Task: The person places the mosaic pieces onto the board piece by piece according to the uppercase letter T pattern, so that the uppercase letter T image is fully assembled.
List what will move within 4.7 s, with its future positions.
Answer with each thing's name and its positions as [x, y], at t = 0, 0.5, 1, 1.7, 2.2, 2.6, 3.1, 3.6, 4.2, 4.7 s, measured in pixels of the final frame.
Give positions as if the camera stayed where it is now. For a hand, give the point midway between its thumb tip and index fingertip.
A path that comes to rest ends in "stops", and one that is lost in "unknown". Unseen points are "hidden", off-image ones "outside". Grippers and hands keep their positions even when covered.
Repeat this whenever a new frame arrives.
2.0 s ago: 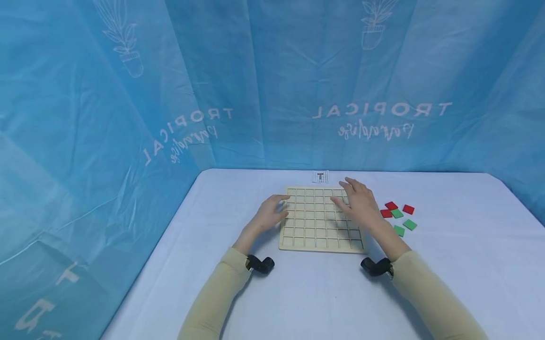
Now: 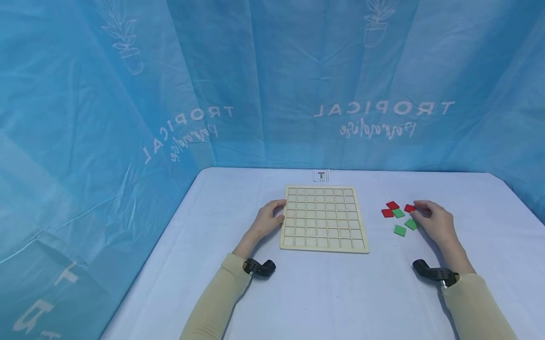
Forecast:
red square mosaic tile: [410, 208] [406, 191] [365, 177] [322, 183] [312, 193] [311, 198] stops
right hand: [406, 206] [402, 189] [361, 176] [319, 181] [307, 191] [306, 196] [306, 195] [338, 176] [399, 192] [391, 202]

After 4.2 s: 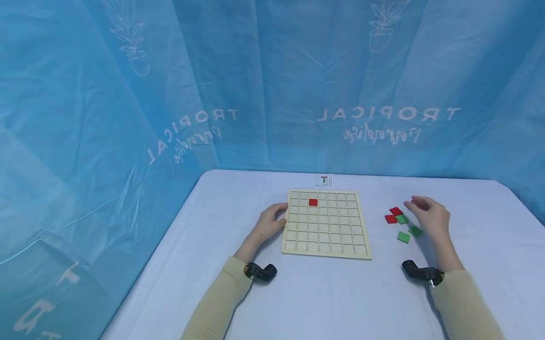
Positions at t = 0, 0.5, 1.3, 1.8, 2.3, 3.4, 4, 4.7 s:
red square mosaic tile: [396, 212] [396, 212] [395, 210] [395, 210] [392, 194] [329, 189] [322, 198] [323, 202]
right hand: [403, 197] [395, 207] [388, 208] [391, 208] [387, 191] [325, 187] [318, 196] [317, 199]

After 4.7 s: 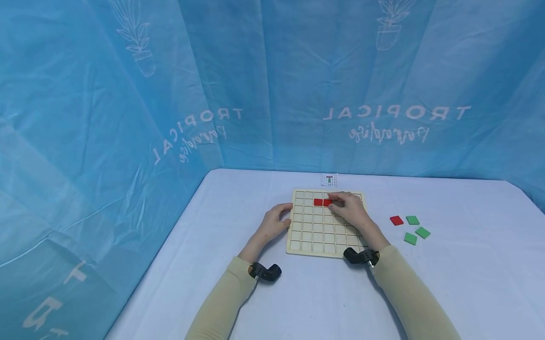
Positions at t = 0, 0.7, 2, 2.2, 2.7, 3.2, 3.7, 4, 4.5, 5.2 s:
red square mosaic tile: [397, 220] [397, 220] [397, 220] [397, 220] [396, 220] [396, 220] [396, 219] [394, 219] [395, 218] [372, 190]
right hand: [322, 199] [323, 194] [405, 205] [403, 209] [391, 217] [390, 217] [389, 216] [387, 215] [391, 215] [367, 186]

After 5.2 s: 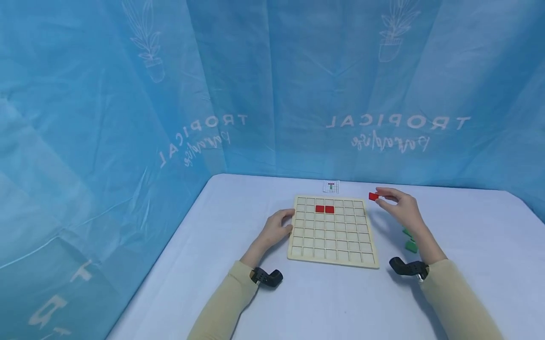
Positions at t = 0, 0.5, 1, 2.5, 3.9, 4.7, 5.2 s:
red square mosaic tile: [374, 196] [345, 195] [339, 208] stops
green square mosaic tile: [419, 239] [419, 239] [419, 239] [419, 239] [417, 236] [418, 209] [366, 203]
right hand: [369, 192] [341, 193] [335, 205] [389, 196] [411, 234] [412, 208] [362, 201]

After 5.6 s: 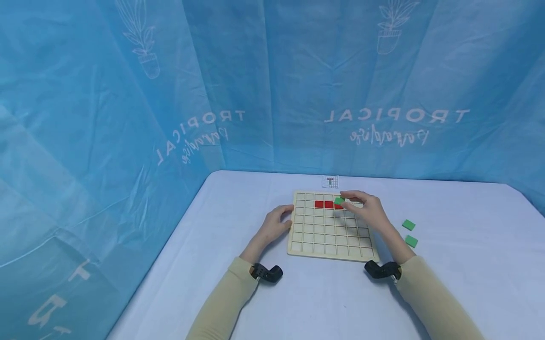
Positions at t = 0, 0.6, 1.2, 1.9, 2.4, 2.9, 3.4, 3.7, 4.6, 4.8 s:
green square mosaic tile: [339, 200] [335, 213] [334, 213] [329, 212] stops
green square mosaic tile: [409, 225] [409, 225] [409, 225] [409, 225] [409, 225] [409, 225] [409, 225] [408, 225] [403, 199] [382, 192]
right hand: [335, 198] [332, 202] [328, 210] [323, 208] [333, 194] [398, 197] [409, 216] [403, 222] [398, 196] [379, 191]

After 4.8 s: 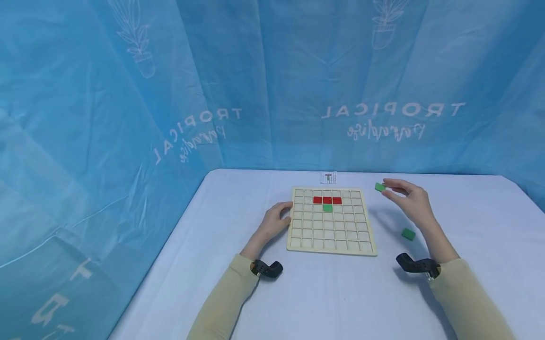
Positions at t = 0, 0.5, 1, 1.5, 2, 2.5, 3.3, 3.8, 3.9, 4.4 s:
green square mosaic tile: [380, 187] [339, 192] [330, 207] [328, 214] stops
green square mosaic tile: [408, 234] [408, 234] [408, 234] [408, 234] [408, 234] [408, 234] [408, 233] [408, 234] [408, 234] [396, 203]
right hand: [376, 186] [335, 190] [324, 206] [322, 213] [326, 202] [382, 190] [399, 228] [400, 232] [400, 231] [389, 203]

